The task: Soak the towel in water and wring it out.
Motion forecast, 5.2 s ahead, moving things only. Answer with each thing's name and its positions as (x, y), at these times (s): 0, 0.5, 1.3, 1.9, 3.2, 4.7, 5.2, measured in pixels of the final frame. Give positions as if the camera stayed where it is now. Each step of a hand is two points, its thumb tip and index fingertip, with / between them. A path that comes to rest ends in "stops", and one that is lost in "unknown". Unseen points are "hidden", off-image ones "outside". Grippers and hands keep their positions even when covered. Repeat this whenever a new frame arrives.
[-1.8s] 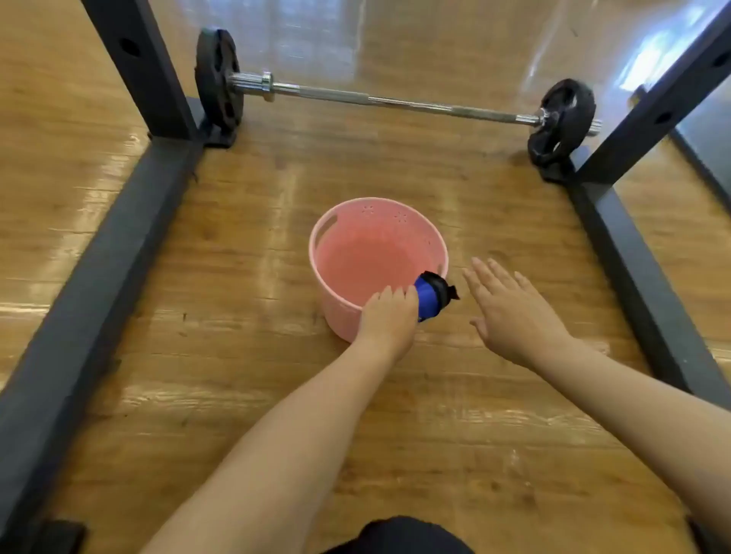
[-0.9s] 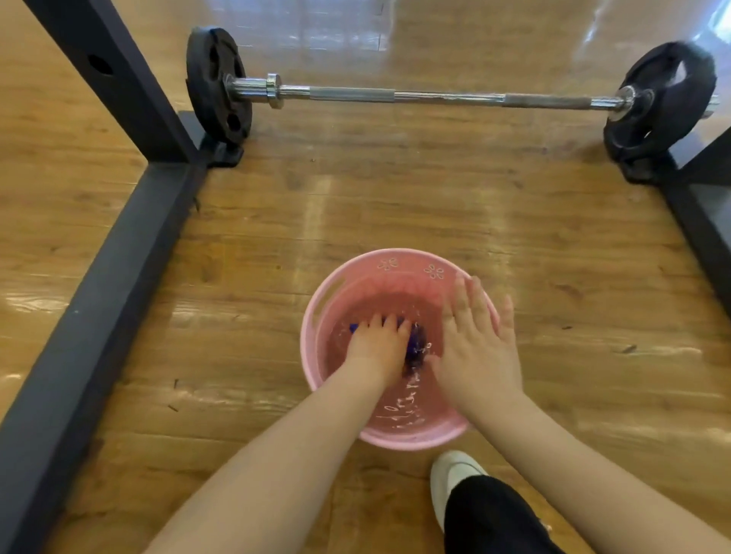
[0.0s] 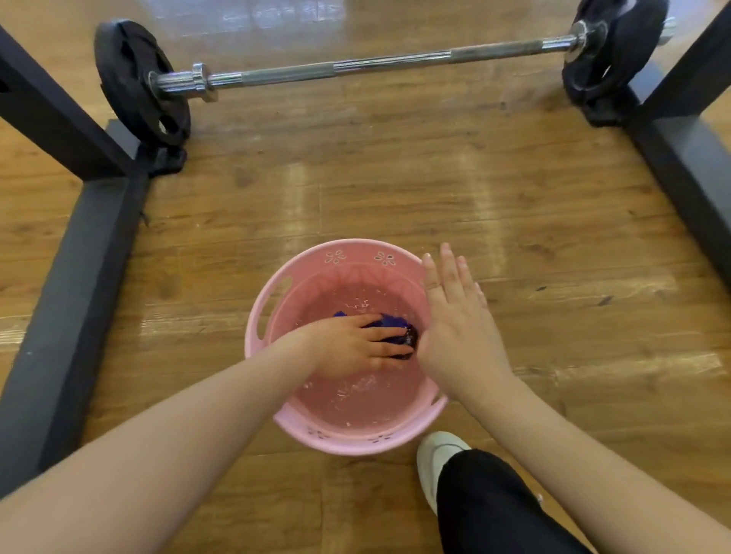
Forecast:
blue towel with black trim: (391, 331) (370, 333) (345, 299) (354, 340) (365, 338) (373, 335) (403, 325)
left hand: (369, 361)/(407, 355) (331, 339)/(367, 352) (360, 341)/(360, 339) (342, 288)/(348, 306) (346, 247)/(342, 290) (364, 268)/(350, 302) (407, 274)/(409, 300)
right hand: (434, 322)/(433, 243) (434, 325)/(428, 247) (426, 323)/(428, 247) (423, 324)/(429, 250) (407, 319)/(429, 246) (422, 326)/(431, 250) (424, 313)/(431, 250)

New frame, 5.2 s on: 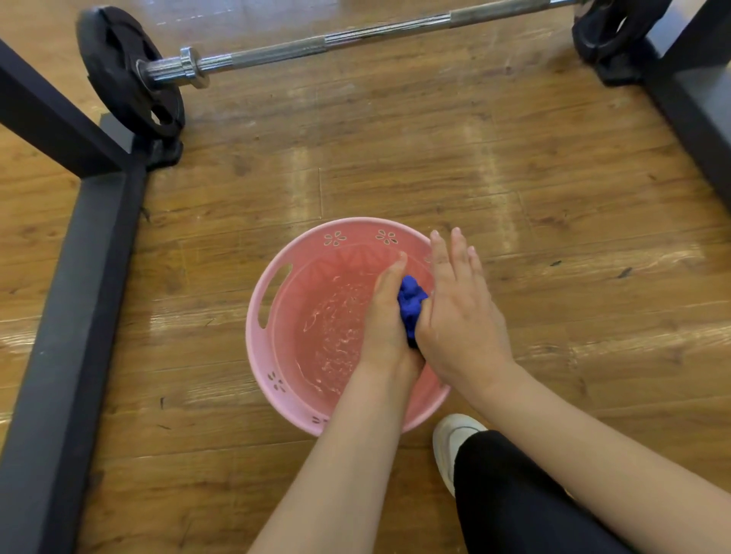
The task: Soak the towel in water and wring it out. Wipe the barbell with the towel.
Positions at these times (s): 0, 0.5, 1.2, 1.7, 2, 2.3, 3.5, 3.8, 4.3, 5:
blue towel with black trim: (410, 306) (364, 302) (371, 314) (352, 339) (347, 324) (362, 324) (358, 322) (372, 318) (223, 442) outside
left hand: (413, 253)/(415, 280) (357, 254)/(361, 252) (358, 242)/(349, 282) (379, 256)/(363, 295) (348, 247)/(350, 267) (319, 239)/(338, 290) (320, 350)/(352, 299) (343, 341)/(351, 298) (310, 449)/(310, 401) outside
right hand: (431, 292)/(437, 226) (424, 286)/(442, 228) (421, 290)/(439, 231) (426, 296)/(442, 230) (426, 303)/(441, 235) (428, 304)/(441, 235) (424, 303)/(441, 233) (417, 328)/(408, 266) (332, 439)/(327, 340) outside

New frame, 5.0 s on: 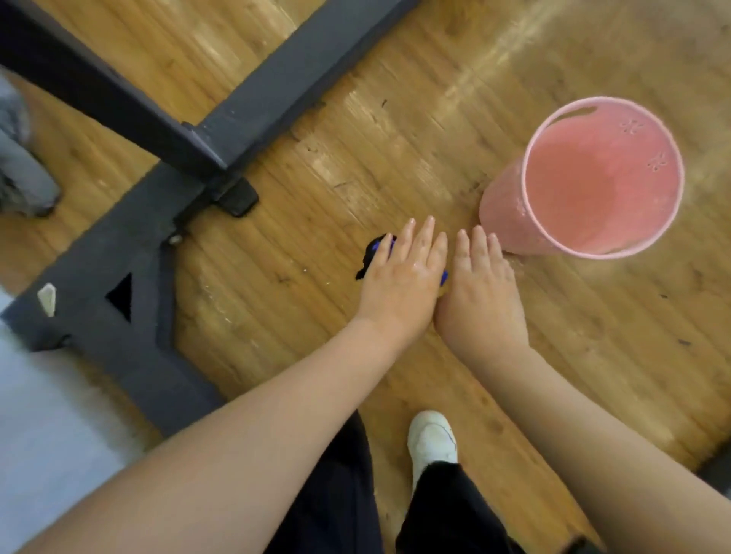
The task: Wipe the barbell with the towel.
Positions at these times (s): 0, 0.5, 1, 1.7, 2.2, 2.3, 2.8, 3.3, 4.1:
blue towel with black trim: (375, 254) (294, 363) (150, 478) hidden hidden hidden hidden hidden hidden
left hand: (427, 265)/(438, 219) (355, 360)/(349, 297) (244, 463)/(193, 388) unknown
right hand: (445, 281)/(466, 223) (394, 358)/(392, 287) (261, 451)/(257, 358) unknown

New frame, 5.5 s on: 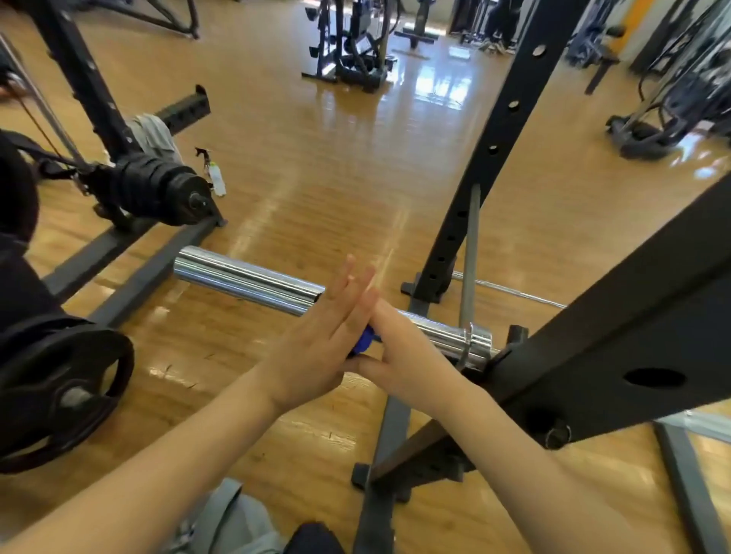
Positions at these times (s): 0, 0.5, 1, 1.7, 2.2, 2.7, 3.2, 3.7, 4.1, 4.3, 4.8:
blue towel with black trim: hidden hidden hidden (202, 254) (214, 259) (201, 265) (185, 270) (200, 275) (210, 273) (219, 278) (233, 284)

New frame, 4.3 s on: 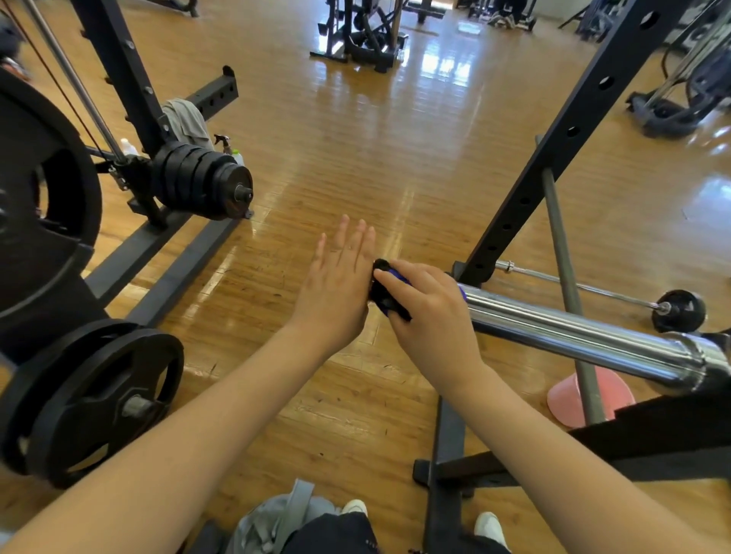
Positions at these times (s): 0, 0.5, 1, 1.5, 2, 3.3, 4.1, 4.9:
blue towel with black trim: (389, 290) (404, 296) (427, 295) (411, 289) (392, 292) (409, 298) (442, 314) (416, 306)
left hand: (363, 280)/(366, 215) (364, 305)/(362, 225) (372, 294)/(367, 218) (362, 309)/(371, 232) (364, 309)/(365, 232) (374, 316)/(367, 237) (374, 315)/(371, 240) (365, 309)/(371, 239)
right hand: (389, 299)/(382, 269) (409, 311)/(400, 276) (430, 300)/(422, 273) (420, 299)/(407, 271) (400, 309)/(389, 278) (412, 312)/(405, 283) (438, 312)/(441, 289) (411, 317)/(410, 290)

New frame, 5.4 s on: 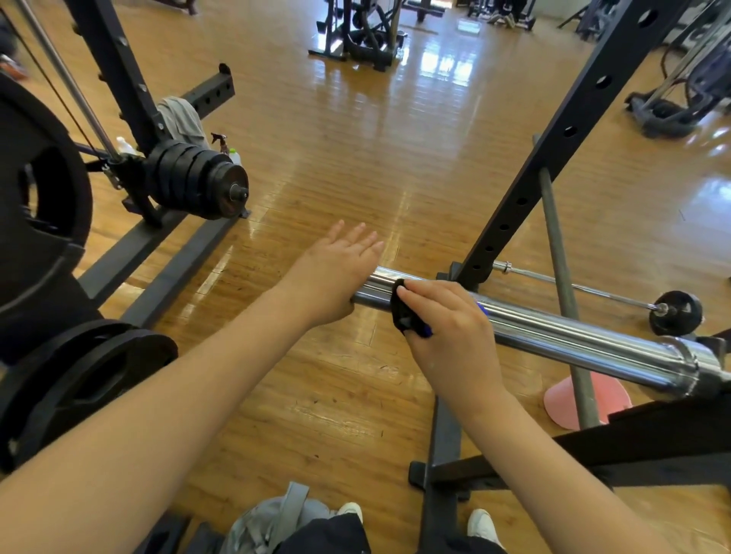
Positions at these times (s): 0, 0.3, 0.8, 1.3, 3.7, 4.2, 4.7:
blue towel with black trim: (411, 310) (335, 287) (347, 291) (379, 304) (321, 223) (338, 243) (355, 263)
left hand: (351, 285)/(385, 226) (338, 292)/(308, 222) (336, 311)/(308, 233) (337, 300)/(313, 223) unknown
right hand: (406, 319)/(404, 286) (347, 290)/(332, 276) (346, 297)/(337, 278) (373, 303)/(368, 285) (332, 240)/(308, 245) unknown

